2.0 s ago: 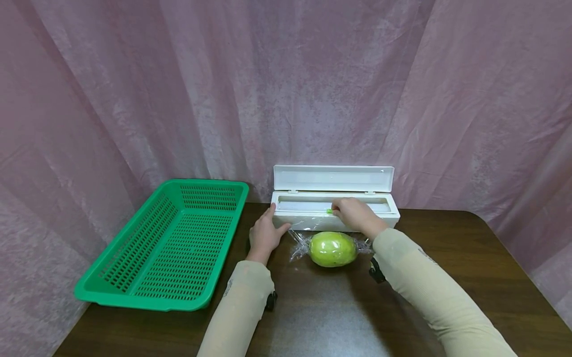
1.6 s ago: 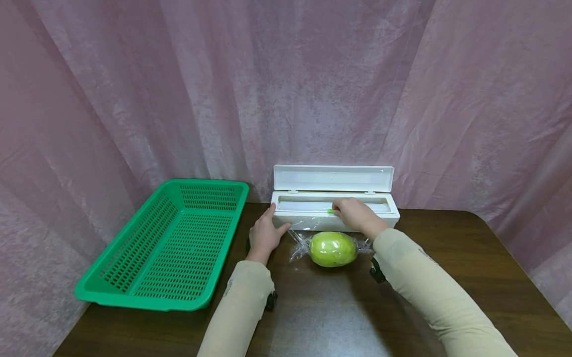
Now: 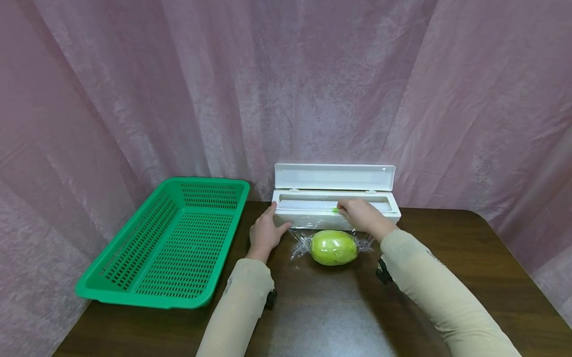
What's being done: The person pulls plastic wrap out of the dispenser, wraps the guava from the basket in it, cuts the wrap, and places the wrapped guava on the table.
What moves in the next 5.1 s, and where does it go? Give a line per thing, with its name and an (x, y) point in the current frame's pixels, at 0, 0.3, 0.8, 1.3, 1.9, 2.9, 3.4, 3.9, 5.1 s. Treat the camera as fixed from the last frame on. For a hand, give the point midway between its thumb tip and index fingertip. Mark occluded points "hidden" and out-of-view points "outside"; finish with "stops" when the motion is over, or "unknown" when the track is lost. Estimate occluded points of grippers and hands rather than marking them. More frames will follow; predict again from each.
small green slide cutter: (336, 210) (336, 210) (337, 210) (340, 210) (343, 209) (346, 208) (347, 208) (348, 209) (352, 209)

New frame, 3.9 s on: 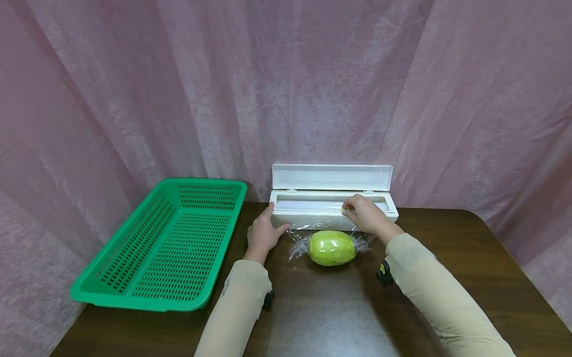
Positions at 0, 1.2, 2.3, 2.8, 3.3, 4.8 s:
small green slide cutter: (346, 209) (350, 209) (355, 210) (356, 209) stops
right hand: (339, 211) (344, 211) (350, 210) (353, 210) stops

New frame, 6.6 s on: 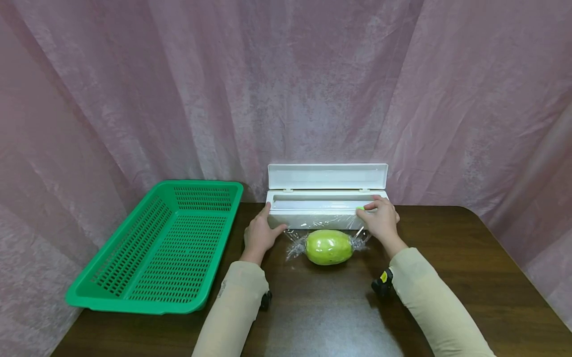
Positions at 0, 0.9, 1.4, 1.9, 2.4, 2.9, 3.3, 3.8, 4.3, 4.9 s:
small green slide cutter: (360, 208) (364, 209) (365, 208) (369, 208) (372, 208) (374, 209) (375, 209) (377, 209) (381, 209) hidden
right hand: (358, 210) (363, 210) (364, 209) (367, 209) (370, 210) (372, 210) (373, 209) (375, 210) stops

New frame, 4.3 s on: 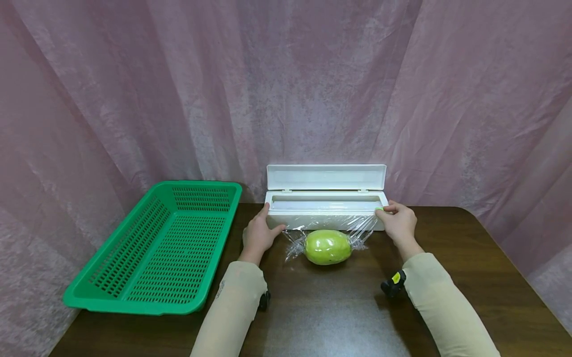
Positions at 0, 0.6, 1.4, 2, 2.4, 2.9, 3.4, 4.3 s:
sheet of clear plastic wrap: (327, 235) (327, 235) (327, 235) (328, 234) (328, 233) (329, 232) (329, 232) (333, 246)
left hand: (274, 213) (274, 212) (273, 212) (274, 212) (282, 216) (282, 218) (281, 215) (278, 232)
right hand: (377, 210) (378, 210) (381, 206) (372, 212) (373, 213) (374, 214) (375, 215) (388, 237)

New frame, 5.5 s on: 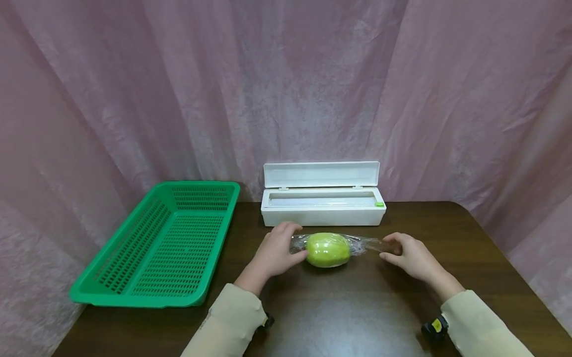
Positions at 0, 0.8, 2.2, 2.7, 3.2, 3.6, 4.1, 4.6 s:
left hand: (302, 240) (328, 248) (323, 244) (323, 242) (322, 243) (323, 245) stops
right hand: (377, 247) (361, 241) (347, 245) (351, 244) (347, 246) (347, 248) (348, 245) (351, 240)

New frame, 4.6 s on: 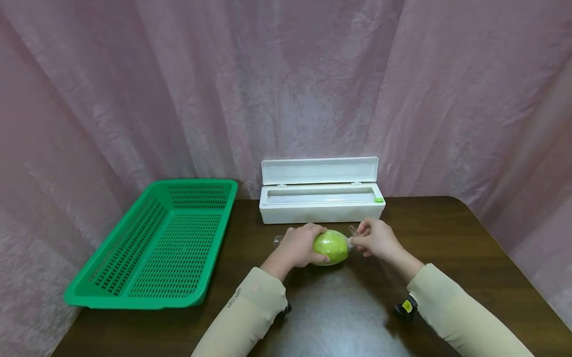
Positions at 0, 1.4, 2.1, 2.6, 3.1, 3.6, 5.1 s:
sheet of clear plastic wrap: (331, 244) (328, 245) (323, 243) stops
left hand: (325, 244) (326, 243) (318, 238) (300, 242) (297, 242) (296, 238) (302, 238)
right hand: (350, 237) (348, 248) (324, 243) stops

